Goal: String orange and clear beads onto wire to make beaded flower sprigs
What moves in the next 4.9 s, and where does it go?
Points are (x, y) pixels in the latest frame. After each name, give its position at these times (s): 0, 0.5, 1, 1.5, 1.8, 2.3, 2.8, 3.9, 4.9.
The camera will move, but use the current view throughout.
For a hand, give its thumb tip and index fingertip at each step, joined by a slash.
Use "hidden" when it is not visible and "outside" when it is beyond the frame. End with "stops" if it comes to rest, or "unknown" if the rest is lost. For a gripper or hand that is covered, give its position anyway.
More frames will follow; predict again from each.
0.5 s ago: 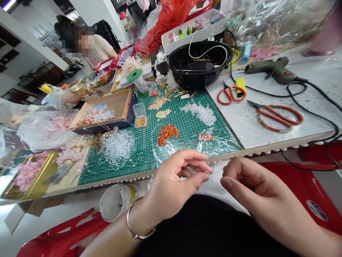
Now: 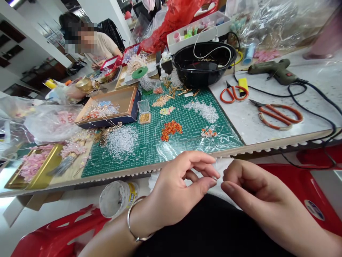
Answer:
thin wire with orange and clear beads: (221, 181) (224, 165) (226, 160) (228, 155) (224, 168) (218, 179) (201, 182) (205, 165) (214, 182)
left hand: (217, 181)/(216, 163) (219, 160)/(227, 158) (199, 111)/(200, 116) (223, 153)/(218, 150) (223, 170)/(216, 164) (216, 181)/(210, 175) (198, 179)/(201, 179) (171, 136)/(172, 136) (219, 187)/(202, 176)
right hand: (219, 177)/(235, 198) (222, 165)/(221, 177) (226, 152)/(232, 167) (232, 152)/(235, 168) (227, 166)/(232, 181) (218, 176)/(227, 192) (201, 177)/(204, 188) (201, 159)/(211, 175) (215, 179)/(220, 195)

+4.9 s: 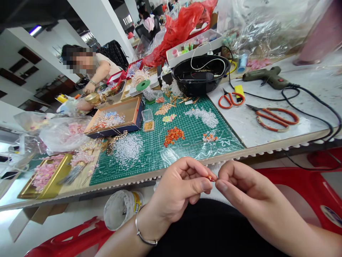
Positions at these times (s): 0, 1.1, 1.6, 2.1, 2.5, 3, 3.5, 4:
thin wire with orange and clear beads: (215, 181) (206, 176) (201, 176) (209, 184) (216, 184) (212, 190) (209, 188) (207, 181)
left hand: (219, 185)/(204, 177) (152, 125)/(155, 127) unknown
right hand: (215, 178)/(222, 194) (206, 172)/(213, 188) (197, 170)/(209, 186) (204, 184)/(217, 191) (209, 182)/(225, 194) (210, 185)/(228, 206) (204, 182)/(223, 203) (210, 174)/(208, 192)

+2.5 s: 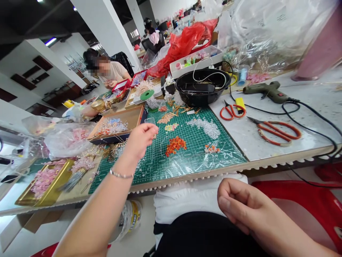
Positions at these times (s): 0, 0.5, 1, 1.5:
thin wire with orange and clear beads: (219, 201) (215, 209) (212, 206) (210, 197)
left hand: (160, 130)/(161, 133) (213, 200)/(209, 206) (212, 200)/(209, 204) (205, 197)/(210, 203)
right hand: (212, 198)/(228, 211) (213, 204)/(232, 227) (208, 199)/(227, 222) (213, 190)/(211, 209)

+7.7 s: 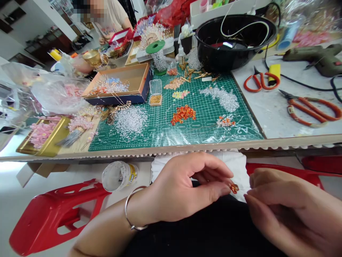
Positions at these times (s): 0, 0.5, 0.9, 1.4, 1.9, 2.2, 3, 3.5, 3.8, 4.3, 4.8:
thin wire with orange and clear beads: (234, 188) (234, 189) (227, 181) (250, 178) (250, 178) (246, 178) (242, 179) (240, 181) (241, 179) (234, 178) (231, 176)
left hand: (238, 193)/(234, 183) (235, 189)/(237, 185) (223, 183)/(234, 165) (262, 197)/(245, 168) (261, 181)/(241, 171) (258, 178)/(236, 171) (244, 168)/(235, 171) (246, 176)/(237, 174) (239, 170)/(239, 171) (240, 170)/(232, 172) (237, 167)/(235, 172)
right hand: (249, 201)/(248, 208) (241, 193)/(247, 204) (232, 184)/(231, 192) (258, 184)/(254, 187) (253, 183)/(251, 187) (257, 185)/(262, 194) (249, 183)/(255, 184) (252, 186)/(252, 199) (247, 182)/(249, 192) (246, 190)/(248, 197) (236, 184)/(237, 192)

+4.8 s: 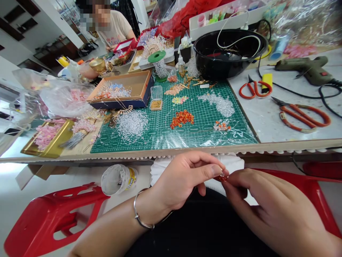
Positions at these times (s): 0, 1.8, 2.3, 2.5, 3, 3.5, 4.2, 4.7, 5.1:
thin wire with orange and clear beads: (223, 176) (229, 199) (209, 173) (211, 165) (217, 172) (257, 198) hidden hidden hidden
left hand: (228, 167)/(227, 172) (245, 192)/(235, 197) (216, 162)/(211, 169) (217, 157)/(215, 161) (217, 165)/(220, 163) (203, 167)/(202, 170) (218, 109)/(219, 115) (219, 105)/(220, 111) (244, 144)/(239, 144)
right hand: (228, 184)/(229, 191) (222, 167)/(223, 173) unknown

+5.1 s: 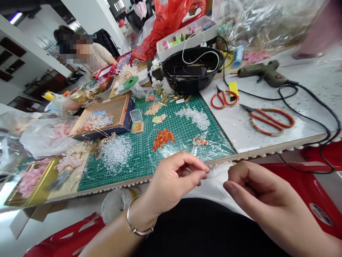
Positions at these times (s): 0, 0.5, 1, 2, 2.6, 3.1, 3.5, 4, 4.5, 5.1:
thin wire with orange and clear beads: hidden hidden hidden (227, 187) (210, 204) (208, 212) (200, 200) (199, 197) (200, 189) (206, 195)
orange bead: hidden hidden hidden hidden hidden hidden hidden hidden (188, 170) (196, 185)
left hand: (208, 173)/(205, 172) (209, 188)/(206, 187) (206, 187)/(214, 185) (191, 122)/(194, 129) (205, 190)/(199, 186) (204, 202)/(199, 197) (196, 200)/(200, 200) (168, 142)/(172, 143) (187, 161)/(185, 162) (199, 190)/(193, 186)
right hand: (221, 181)/(237, 198) (217, 190)/(236, 210) (213, 189)/(222, 204) (224, 173)/(228, 188) (213, 196)/(227, 215) (208, 202)/(225, 224) (195, 199)/(198, 204) (197, 185)/(204, 200) (203, 181)/(212, 199) (206, 193)/(218, 215)

